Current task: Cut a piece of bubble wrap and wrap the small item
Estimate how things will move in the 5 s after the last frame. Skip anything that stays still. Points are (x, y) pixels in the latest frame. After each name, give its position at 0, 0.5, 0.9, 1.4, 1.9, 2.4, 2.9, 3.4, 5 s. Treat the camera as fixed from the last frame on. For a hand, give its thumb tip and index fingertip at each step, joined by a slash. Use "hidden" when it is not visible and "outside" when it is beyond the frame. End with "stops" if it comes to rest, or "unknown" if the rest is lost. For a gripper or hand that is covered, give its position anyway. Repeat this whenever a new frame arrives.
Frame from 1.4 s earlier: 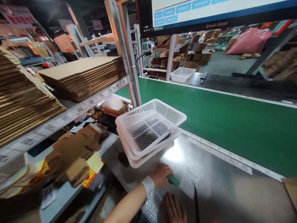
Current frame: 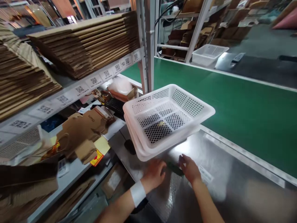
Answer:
bubble wrap piece: (166, 189) (172, 190) (167, 188) (168, 188) (165, 183) (165, 188) (166, 189) (170, 181) (162, 179)
small green box: (175, 168) (176, 168) (173, 167) (171, 172) (170, 169) (167, 172) (167, 180) (173, 171) (165, 172)
left hand: (163, 174)/(166, 168) (167, 201)/(168, 194) (170, 169)/(171, 168) (162, 191)/(165, 181) (166, 214)/(166, 196) (168, 217)/(168, 197) (166, 218)/(166, 201) (166, 205)/(168, 189) (147, 200)/(147, 203)
right hand: (181, 161)/(180, 157) (180, 169)/(177, 169) (178, 177)/(174, 173) (174, 178)/(170, 171) (170, 172)/(172, 169) (166, 183)/(168, 175) (167, 183)/(168, 178) (172, 174)/(175, 171) (164, 180)/(167, 169)

